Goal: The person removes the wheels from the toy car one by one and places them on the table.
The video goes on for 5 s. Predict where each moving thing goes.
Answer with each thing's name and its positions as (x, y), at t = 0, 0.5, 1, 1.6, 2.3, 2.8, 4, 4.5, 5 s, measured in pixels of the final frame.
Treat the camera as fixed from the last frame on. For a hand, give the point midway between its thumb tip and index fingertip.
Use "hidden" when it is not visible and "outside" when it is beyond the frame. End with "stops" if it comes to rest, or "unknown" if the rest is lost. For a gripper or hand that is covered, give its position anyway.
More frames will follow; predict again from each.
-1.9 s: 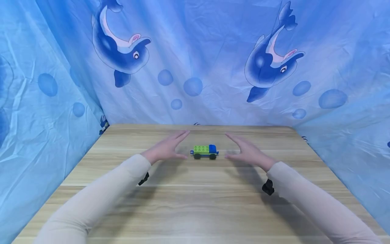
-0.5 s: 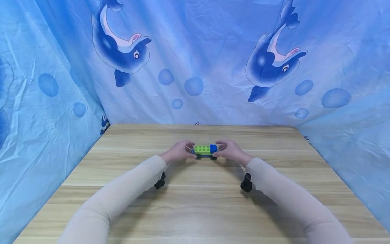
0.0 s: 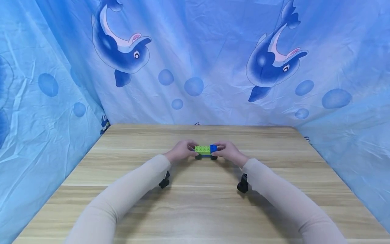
green and blue toy car: (205, 150) (206, 150) (206, 148) (208, 140) (210, 140) (211, 143) (214, 145) stops
small black toy wheel: (199, 157) (198, 157) (198, 155) (200, 147) (201, 145) (202, 141) (207, 142) stops
small black toy wheel: (214, 157) (214, 157) (215, 155) (217, 147) (218, 153) (215, 156) (214, 159) (212, 161) (211, 161)
left hand: (195, 150) (195, 150) (195, 148) (196, 139) (200, 136) (202, 134) (204, 146) stops
right hand: (209, 150) (209, 150) (210, 147) (210, 140) (202, 144) (200, 144) (205, 141) (202, 142) (202, 143)

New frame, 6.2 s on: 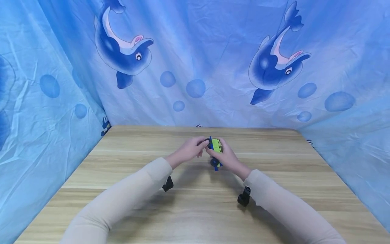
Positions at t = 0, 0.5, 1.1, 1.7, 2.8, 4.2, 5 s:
small black toy wheel: (207, 142) (204, 140) (199, 139) (190, 137) (180, 145) stops
left hand: (205, 146) (200, 145) (195, 143) (185, 137) (175, 144) (172, 140) (186, 136)

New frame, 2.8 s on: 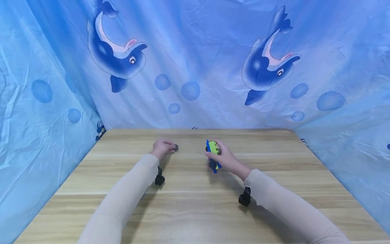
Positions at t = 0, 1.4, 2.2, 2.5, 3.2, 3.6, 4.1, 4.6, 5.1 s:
left hand: (170, 146) (167, 142) (181, 138) (191, 140) (208, 158) (208, 163) stops

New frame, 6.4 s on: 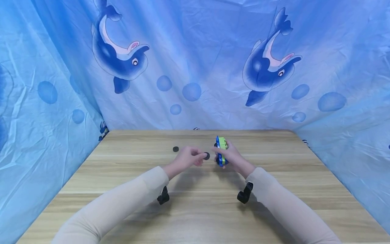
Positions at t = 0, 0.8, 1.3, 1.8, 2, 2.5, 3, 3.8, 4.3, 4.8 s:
green and blue toy car: (222, 150) (223, 149) (222, 150) (219, 150) (218, 151) (216, 152) (217, 152) (221, 149) (216, 147) (216, 144)
small black toy wheel: (206, 156) (190, 149) (177, 143) (167, 145) (167, 146) (165, 149) stops
left hand: (202, 158) (186, 150) (171, 143) (161, 144) (161, 146) (159, 148) (158, 148) (156, 145) (161, 137) (182, 128)

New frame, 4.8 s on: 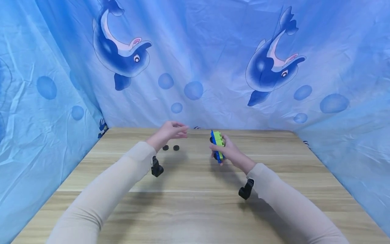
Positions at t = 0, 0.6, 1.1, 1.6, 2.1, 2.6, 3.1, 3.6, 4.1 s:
green and blue toy car: (218, 144) (213, 145) (210, 146) (209, 139) stops
left hand: (183, 127) (203, 131) (201, 136) (196, 133) (194, 134) (194, 138) (194, 138) (195, 143) (194, 142)
right hand: (211, 139) (204, 142) (203, 145) (209, 138) (214, 135) stops

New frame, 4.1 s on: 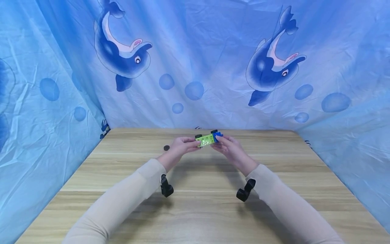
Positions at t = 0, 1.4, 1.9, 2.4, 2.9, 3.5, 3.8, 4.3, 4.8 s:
green and blue toy car: (208, 140) (219, 151) (217, 156) (216, 159) (215, 158) (212, 157) (213, 157) (214, 156) (217, 155)
small black toy wheel: (214, 131) (213, 138) (208, 149) (206, 153) (205, 151) (203, 145) (201, 144) (188, 140) (167, 142)
left hand: (195, 142) (205, 155) (206, 154) (203, 158) (202, 157) (200, 147) (197, 146) (183, 140) (161, 139)
right hand: (213, 137) (209, 141) (203, 151) (201, 157) (201, 156) (200, 153) (202, 153) (204, 151) (207, 150)

